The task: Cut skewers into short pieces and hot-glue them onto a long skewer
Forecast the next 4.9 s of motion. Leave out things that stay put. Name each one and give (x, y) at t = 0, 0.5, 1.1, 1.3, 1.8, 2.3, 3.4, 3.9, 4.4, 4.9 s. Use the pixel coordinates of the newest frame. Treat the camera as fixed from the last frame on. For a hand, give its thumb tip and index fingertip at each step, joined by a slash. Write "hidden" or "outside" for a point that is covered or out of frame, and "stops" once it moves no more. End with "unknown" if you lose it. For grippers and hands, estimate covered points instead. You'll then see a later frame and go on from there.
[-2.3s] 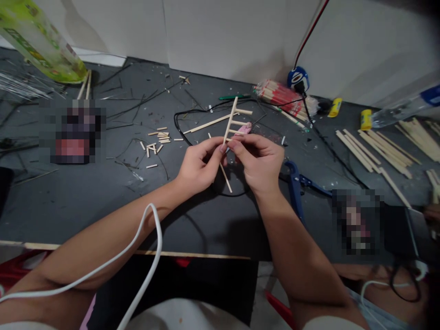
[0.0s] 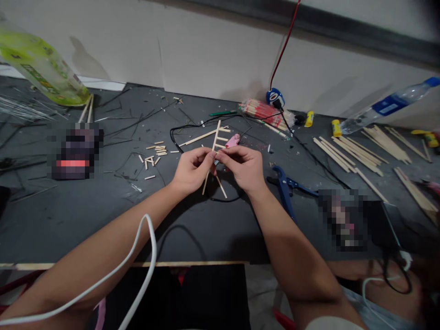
long wooden skewer with short rungs: (212, 156) (211, 155) (212, 158) (211, 158) (214, 162) (219, 162) (211, 154) (215, 155) stops
short wooden skewer piece: (217, 152) (215, 153) (217, 153) (216, 154) (247, 134) (253, 133) (226, 150) (221, 152) stops
left hand: (219, 153)/(219, 161) (219, 152)/(220, 159) (220, 152)/(219, 160) (220, 152)/(219, 161) (223, 155)/(223, 161) (227, 164)/(223, 164) (220, 149)/(218, 153) (222, 154)/(221, 155) stops
right hand: (214, 159)/(219, 154) (217, 156)/(219, 152) (217, 156)/(217, 154) (217, 156)/(217, 155) (251, 135)/(251, 136) (258, 133)/(258, 140) (232, 146)/(235, 153) (226, 151)/(226, 153) stops

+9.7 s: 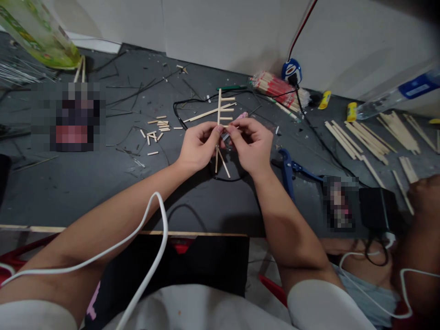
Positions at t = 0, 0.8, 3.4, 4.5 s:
long wooden skewer with short rungs: (218, 129) (220, 130) (217, 128) (189, 107)
short wooden skewer piece: (224, 126) (225, 126) (226, 124) (195, 97)
pink hot glue gun: (240, 118) (240, 118) (237, 127) (260, 102)
left hand: (228, 125)/(227, 134) (230, 125)/(229, 133) (226, 121)/(226, 132) (191, 91)/(199, 107)
right hand: (227, 128)/(229, 128) (228, 129)/(228, 128) (229, 136)/(233, 104) (259, 113)/(256, 108)

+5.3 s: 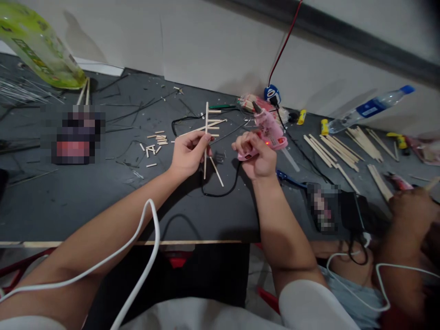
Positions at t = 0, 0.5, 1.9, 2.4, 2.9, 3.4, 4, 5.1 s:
long wooden skewer with short rungs: (206, 139) (209, 142) (210, 145) (208, 144) (212, 146) (212, 146) (213, 146) (208, 142)
short wooden skewer piece: (214, 136) (216, 138) (218, 141) (215, 137) (219, 142) stops
pink hot glue gun: (269, 128) (256, 134) (253, 135) (253, 134) (245, 136) (251, 135) (243, 136) (244, 137)
left hand: (214, 134)/(215, 142) (218, 137)/(216, 144) (220, 139)/(218, 147) (217, 135)/(216, 143) (221, 141)/(219, 147) (222, 141)/(219, 147) (223, 142)/(219, 149) (216, 136)/(214, 144)
right hand: (251, 136)/(250, 148) (255, 128)/(239, 142) (249, 127)/(239, 148) (230, 137)/(239, 140) (221, 144)/(232, 144) (224, 142)/(234, 143) (221, 143)/(226, 146) (225, 139)/(226, 142)

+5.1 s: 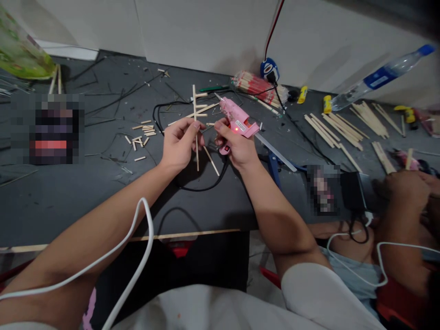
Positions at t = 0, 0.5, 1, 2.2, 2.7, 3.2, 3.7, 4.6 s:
long wooden skewer with short rungs: (196, 126) (184, 118) (191, 124) (182, 119) (178, 117) (174, 113) (173, 114) (176, 117)
short wooden skewer piece: (210, 124) (210, 126) (209, 126) (199, 116) (197, 114) (194, 110) (192, 109) (196, 112)
left hand: (204, 118)/(204, 129) (203, 120)/(193, 125) (212, 127)/(209, 126) (203, 117)/(199, 119) (201, 116)/(197, 116) (195, 112)/(193, 112) (192, 111)/(193, 112) (196, 114)/(196, 114)
right hand: (215, 122)/(217, 126) (213, 123)/(217, 127) (212, 123)/(215, 129) (218, 118)/(224, 130) (220, 123)/(224, 135) (216, 127)/(220, 134) (215, 124)/(220, 128) (216, 130)/(225, 138)

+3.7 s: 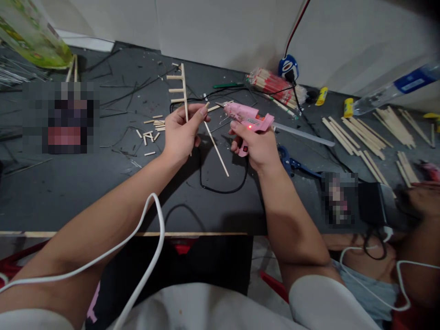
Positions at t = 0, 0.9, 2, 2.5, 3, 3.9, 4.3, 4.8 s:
pink hot glue gun: (246, 116) (252, 117) (255, 117) (254, 117) (254, 117) (253, 117) (254, 116) (272, 111)
right hand: (230, 122)/(234, 126) (230, 128)/(239, 138) (237, 134)/(246, 142) (239, 136)/(246, 142) (238, 136)/(247, 143) (237, 133)/(245, 143) (234, 127)/(241, 135) (248, 118)/(256, 135)

